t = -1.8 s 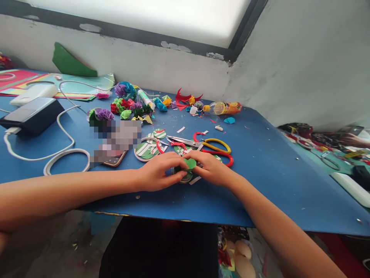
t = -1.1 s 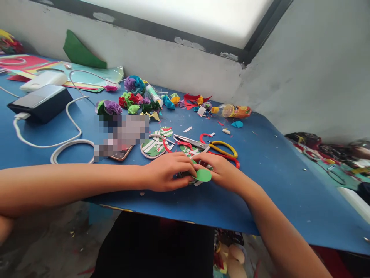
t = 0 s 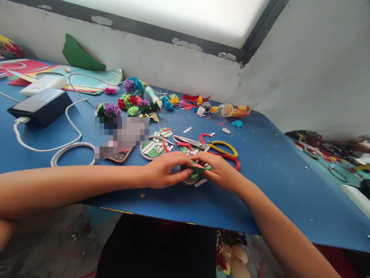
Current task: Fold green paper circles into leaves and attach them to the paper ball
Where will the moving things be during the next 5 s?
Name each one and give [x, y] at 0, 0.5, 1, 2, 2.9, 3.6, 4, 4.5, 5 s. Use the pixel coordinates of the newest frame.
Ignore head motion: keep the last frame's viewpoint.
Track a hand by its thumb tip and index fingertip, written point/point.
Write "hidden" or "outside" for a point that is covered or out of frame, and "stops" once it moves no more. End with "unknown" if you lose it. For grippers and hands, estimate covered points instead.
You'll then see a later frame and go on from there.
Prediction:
green paper circle: [198, 168] [199, 162] [203, 170] [191, 156] [192, 146] [191, 154] [193, 160] stops
left hand: [191, 171]/[193, 172] [190, 165]/[190, 167] [190, 173]/[196, 171] [190, 159]/[190, 158] [192, 153]/[188, 155] [191, 162]/[190, 163] [190, 167]/[191, 170] stops
right hand: [193, 167]/[188, 162] [194, 166]/[189, 163] [194, 167]/[190, 162] [194, 163]/[192, 157] [205, 153]/[205, 147] [196, 164]/[192, 160] [196, 165]/[195, 166] stops

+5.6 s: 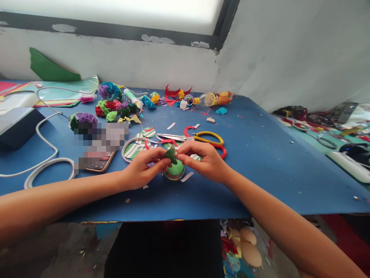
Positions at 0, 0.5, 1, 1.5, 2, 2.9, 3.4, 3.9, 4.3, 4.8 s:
green paper circle: [171, 154] [173, 151] [173, 152] [176, 155] [190, 177] stops
left hand: [169, 162]/[173, 162] [169, 158]/[173, 158] [167, 159]/[172, 160] [167, 162]/[172, 162] [168, 168]/[178, 167] [170, 171]/[180, 169] [169, 171]/[180, 170] [170, 172]/[179, 173] stops
right hand: [179, 157]/[177, 158] [183, 150]/[182, 149] [184, 145]/[182, 146] [186, 143]/[185, 144] [181, 153]/[178, 153] [180, 162]/[176, 161] [181, 164]/[174, 160] stops

